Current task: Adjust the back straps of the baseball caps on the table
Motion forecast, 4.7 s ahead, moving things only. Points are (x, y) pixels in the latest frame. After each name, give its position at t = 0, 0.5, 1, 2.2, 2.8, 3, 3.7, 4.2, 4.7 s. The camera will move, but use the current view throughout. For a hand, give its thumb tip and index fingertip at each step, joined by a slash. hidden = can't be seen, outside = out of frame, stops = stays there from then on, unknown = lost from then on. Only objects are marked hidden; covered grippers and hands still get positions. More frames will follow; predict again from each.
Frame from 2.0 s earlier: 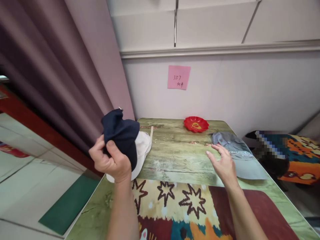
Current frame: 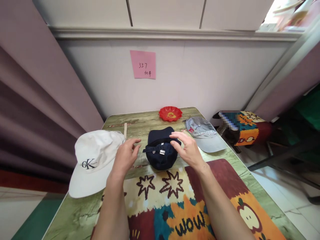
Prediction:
navy blue baseball cap: (162, 149) (163, 147) (166, 145) (163, 147) (163, 145) stops
left hand: (140, 145)/(143, 142) (155, 150)/(156, 145) (157, 148)/(156, 143) (156, 142)/(152, 144) (162, 144)/(158, 147) (160, 142)/(156, 144) (161, 141)/(158, 143) stops
right hand: (172, 142)/(169, 138) (175, 139)/(174, 139) (183, 135)/(183, 137) (168, 143)/(167, 147) (166, 144)/(165, 148) (168, 142)/(168, 144) (168, 142)/(168, 147) stops

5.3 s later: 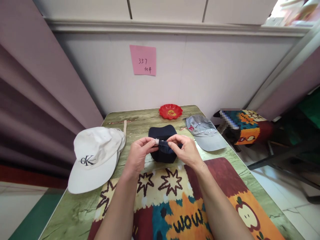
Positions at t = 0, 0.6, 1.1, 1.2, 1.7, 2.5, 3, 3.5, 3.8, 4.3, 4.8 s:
left hand: (158, 140)/(156, 142) (160, 141)/(159, 143) (161, 142)/(160, 143) (159, 141)/(158, 143) (159, 142)/(158, 143) (157, 141)/(154, 142) (163, 145)/(162, 145) (160, 146)/(160, 140) (156, 145)/(156, 144) (143, 143)/(147, 142) (141, 151)/(147, 146)
right hand: (169, 142)/(168, 144) (171, 140)/(169, 144) (169, 141)/(165, 144) (171, 139)/(167, 141) (168, 144)/(167, 147) (167, 145)/(165, 143) (161, 146)/(162, 147) (164, 145)/(162, 147) (167, 144)/(167, 145) (184, 138)/(177, 137) (181, 147)/(171, 142)

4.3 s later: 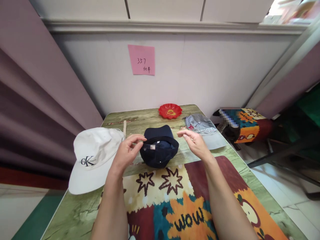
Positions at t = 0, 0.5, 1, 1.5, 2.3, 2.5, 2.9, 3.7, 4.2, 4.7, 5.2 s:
navy blue baseball cap: (159, 147) (159, 147) (156, 153) (159, 158) (152, 131) (172, 124) (204, 121) (208, 129) stops
left hand: (143, 143)/(147, 142) (141, 151)/(147, 146) (131, 139)/(131, 135) (134, 133)/(149, 129) (144, 131)/(145, 128) (157, 136)/(159, 137) (153, 136)/(154, 136) (153, 136)/(154, 136) (151, 136)/(152, 136) (127, 136)/(122, 134) (105, 146)/(95, 147)
right hand: (184, 137)/(177, 136) (181, 147)/(171, 141) (180, 135)/(175, 131) (176, 135)/(171, 132) (171, 135)/(168, 136) (191, 125)/(192, 123) (225, 131)/(224, 129) (222, 135)/(231, 133) (217, 135)/(226, 133) (217, 136)/(228, 135) unknown

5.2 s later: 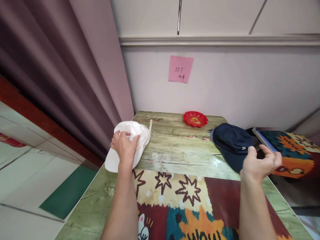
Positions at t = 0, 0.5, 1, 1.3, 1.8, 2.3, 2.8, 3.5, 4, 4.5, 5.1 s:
white CK baseball cap: (126, 145) (130, 141) (135, 131) (184, 147) (193, 157) (184, 156) (193, 142) (190, 145) (189, 144) (192, 144) (189, 145)
left hand: (137, 136)/(130, 135) (132, 131)/(132, 133) (137, 128)/(136, 128) (185, 141)/(184, 140) (174, 134)/(186, 141) (168, 130)/(183, 132) (172, 133)/(172, 130) (171, 137)/(173, 133) (180, 146)/(180, 137) (184, 147)/(177, 143) (183, 147)/(180, 144)

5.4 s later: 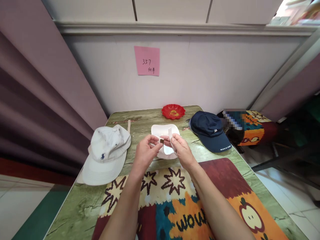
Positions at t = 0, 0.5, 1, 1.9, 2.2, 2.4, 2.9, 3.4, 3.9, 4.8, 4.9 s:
left hand: (165, 144)/(160, 142) (165, 143)/(160, 143) (161, 140)/(157, 141) (163, 142)/(160, 141) (164, 142)/(162, 142) (161, 141)/(158, 141) (165, 143)/(163, 143) (156, 139)/(154, 141) (160, 141)/(158, 142) (159, 145)/(161, 144) (159, 146)/(159, 145)
right hand: (170, 136)/(167, 140) (168, 138)/(165, 141) (172, 138)/(170, 139) (169, 142)/(168, 145) (168, 143)/(167, 144) (171, 142)/(171, 143) (170, 141)/(168, 144) (178, 142)/(177, 140) (171, 143)/(170, 145) stops

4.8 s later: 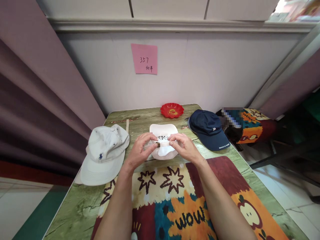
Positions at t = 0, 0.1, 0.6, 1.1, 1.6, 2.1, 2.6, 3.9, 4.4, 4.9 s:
white CK baseball cap: (163, 141) (163, 142) (163, 142) (163, 142) (163, 143) (163, 146) (163, 149) (156, 122) (208, 122) (208, 122)
left hand: (157, 144)/(159, 143) (156, 146)/(157, 144) (154, 145)/(154, 144) (154, 144)/(153, 145) (144, 139)/(149, 135) (148, 142)/(151, 138) (142, 132)/(148, 129) (135, 128)/(146, 125) (146, 135)/(151, 134) (145, 135)/(149, 134)
right hand: (170, 142)/(170, 146) (169, 143)/(169, 145) (176, 141)/(174, 142) (176, 140)/(176, 143) (186, 138)/(177, 134) (180, 140)/(175, 138) (178, 131)/(176, 130) (178, 131)/(178, 124) (224, 131)/(227, 130) (229, 137)/(241, 135)

